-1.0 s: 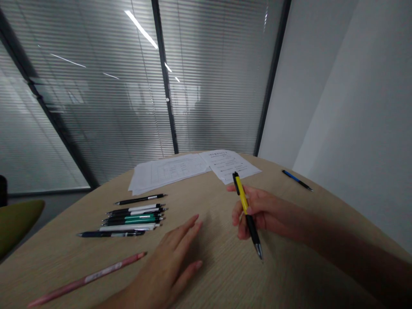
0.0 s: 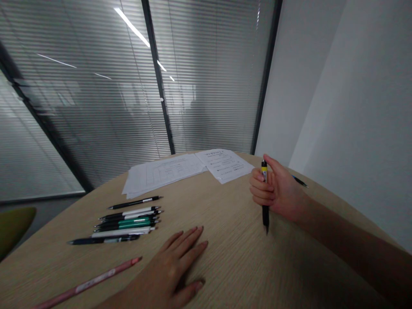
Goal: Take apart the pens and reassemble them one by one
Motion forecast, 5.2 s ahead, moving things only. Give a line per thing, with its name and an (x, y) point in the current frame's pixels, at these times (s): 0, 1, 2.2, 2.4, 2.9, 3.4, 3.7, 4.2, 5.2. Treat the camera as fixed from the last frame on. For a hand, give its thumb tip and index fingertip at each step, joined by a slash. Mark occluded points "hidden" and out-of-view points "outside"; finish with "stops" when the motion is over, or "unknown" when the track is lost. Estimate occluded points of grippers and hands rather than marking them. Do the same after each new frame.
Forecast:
yellow and black pen: (265, 194) (265, 194) (276, 169) (288, 169) (284, 173) stops
right hand: (260, 159)/(266, 180) (266, 155)/(272, 180) (270, 175)/(263, 170) (288, 171)/(284, 170) (282, 177)/(283, 174) (287, 176)/(285, 178) (289, 176)/(286, 178) (289, 177)/(286, 177) (291, 177)/(288, 171)

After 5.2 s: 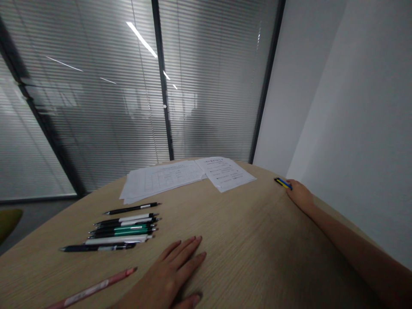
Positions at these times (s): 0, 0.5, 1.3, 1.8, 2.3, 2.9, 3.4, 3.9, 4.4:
yellow and black pen: (285, 185) (292, 189) stops
black pen barrel with white label: (133, 208) (133, 208) (142, 206) (144, 189) (204, 226) (219, 253) (220, 246) stops
black rubber grip sleeve: hidden hidden hidden hidden (227, 235) (239, 249) (240, 238) (240, 236) (240, 242)
left hand: (195, 298)/(209, 258) (195, 298)/(209, 258) (145, 207)/(148, 206) (150, 192)/(156, 187) (195, 221)/(189, 218) (209, 262)/(200, 261) (201, 258)/(207, 254) (204, 242)/(202, 251) (204, 242)/(199, 250)
right hand: (289, 188)/(287, 182) (287, 187)/(286, 182) (285, 186)/(283, 182) (284, 186)/(282, 182) (271, 186)/(265, 183) (242, 236)/(249, 260) (244, 225)/(258, 251) (244, 227)/(255, 248) (242, 228)/(255, 253)

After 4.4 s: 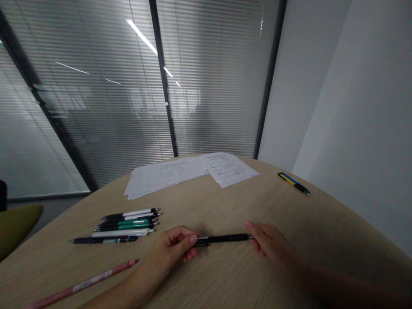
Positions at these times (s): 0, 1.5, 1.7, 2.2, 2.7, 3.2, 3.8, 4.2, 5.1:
black pen barrel with white label: (218, 239) (216, 235) (216, 232) (215, 234) (214, 231) (212, 230) (210, 228) (211, 228) (216, 235)
small metal pen tip cone: hidden hidden (249, 227) (248, 230) (247, 226) (248, 221) (256, 217) (261, 215) (260, 215)
black rubber grip sleeve: (239, 237) (237, 230) (237, 228) (237, 231) (235, 227) (233, 226) (232, 223) (232, 223) (239, 233)
left hand: (202, 236)/(198, 244) (200, 236)/(199, 239) (199, 235)/(199, 239) (200, 235)/(200, 239) (197, 232)/(197, 238) (196, 230)/(197, 237) (196, 228)/(195, 235) (197, 227)/(195, 235) (199, 235)/(199, 241)
right hand: (242, 223)/(255, 247) (245, 226)/(250, 243) (243, 230)/(245, 233) (244, 225)/(253, 240) (245, 231)/(245, 225) (245, 227)/(244, 224) (262, 214)/(254, 219) (265, 216)/(252, 212) (255, 228)/(254, 236)

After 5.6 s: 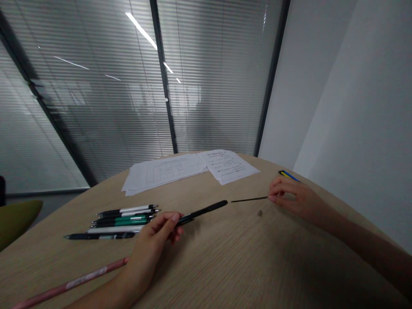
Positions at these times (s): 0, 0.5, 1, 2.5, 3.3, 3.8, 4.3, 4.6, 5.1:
black pen barrel with white label: (198, 213) (215, 247) (217, 251) (219, 277) (219, 277) (219, 277) (221, 277) (218, 271) (218, 262)
thin ink refill: (250, 199) (247, 198) (240, 211) (223, 239) (213, 225) (211, 230) (210, 236) stops
black rubber grip sleeve: (220, 204) (239, 246) (242, 250) (247, 271) (247, 271) (247, 271) (248, 271) (245, 266) (246, 254)
left hand: (182, 216)/(182, 218) (198, 248)/(202, 246) (200, 252)/(203, 250) (198, 243)/(201, 252) (189, 234)/(192, 241) (191, 239)/(190, 244) (198, 256)/(200, 264) (208, 283)/(208, 276) (207, 274)/(206, 273)
right hand: (271, 196)/(272, 201) (268, 197)/(268, 201) (262, 208)/(263, 214) (248, 234)/(245, 234) (256, 212)/(256, 215) (256, 216)/(254, 215) (247, 278)/(248, 272) (247, 267)/(250, 270) (249, 255)/(250, 257)

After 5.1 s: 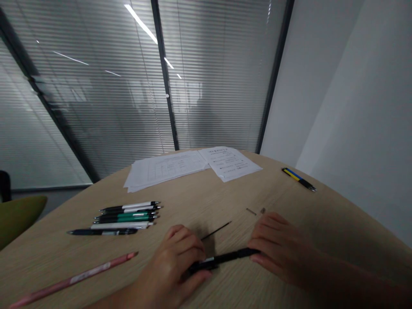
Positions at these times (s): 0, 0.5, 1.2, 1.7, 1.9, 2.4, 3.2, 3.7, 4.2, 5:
black pen barrel with white label: (221, 259) (213, 231) (189, 192) (191, 193) (192, 194) (193, 194) (194, 194) (201, 201) (213, 233) (215, 258)
thin ink refill: (216, 231) (216, 231) (216, 231) (216, 231) (208, 235) (228, 234) (233, 230) stops
black rubber grip sleeve: (248, 251) (260, 210) (216, 227) (196, 234) (198, 232) (198, 232) (199, 233) (218, 231) stops
left hand: (209, 271)/(208, 270) (203, 244)/(203, 250) (182, 213)/(188, 219) (184, 212)/(190, 219) (185, 212)/(190, 220) (185, 212)/(192, 220) (185, 213)/(190, 222) (191, 219)/(193, 224) (201, 240)/(198, 242) (197, 255)/(203, 255)
right hand: (251, 252)/(252, 255) (262, 212)/(260, 214) (221, 229)/(222, 227) (200, 231)/(201, 230) (205, 228)/(204, 226) (225, 224)/(229, 228) (194, 242)/(196, 229) (225, 239)/(212, 225) (245, 234)/(237, 227) (234, 244)/(226, 261)

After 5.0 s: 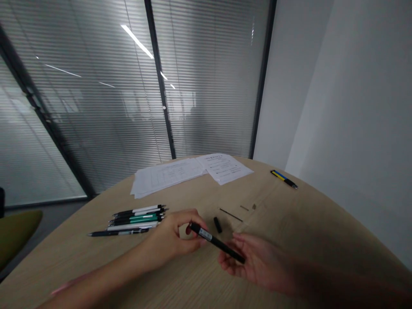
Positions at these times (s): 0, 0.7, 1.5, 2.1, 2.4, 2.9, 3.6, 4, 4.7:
black pen barrel with white label: (216, 242) (200, 233) (168, 188) (172, 192) (188, 200) (199, 212) (207, 224) (210, 225) (230, 257)
small white plastic plunger: hidden (234, 268) (212, 242) (200, 229) (200, 231) (238, 205) (238, 218) (239, 220) (242, 231)
left hand: (203, 239)/(207, 239) (192, 224)/(192, 223) (157, 189)/(156, 192) (163, 192)/(160, 196) (175, 202)/(173, 203) (186, 214)/(182, 219) (194, 226)/(189, 231) (196, 228)/(190, 234) (226, 290)/(230, 298)
right hand: (231, 234)/(226, 246) (234, 269)/(223, 263) (198, 226)/(181, 214) (203, 235)/(197, 224) (204, 230)/(202, 230) (244, 206)/(241, 209) (249, 217)/(244, 222) (247, 219)/(243, 224) (247, 229)/(237, 232)

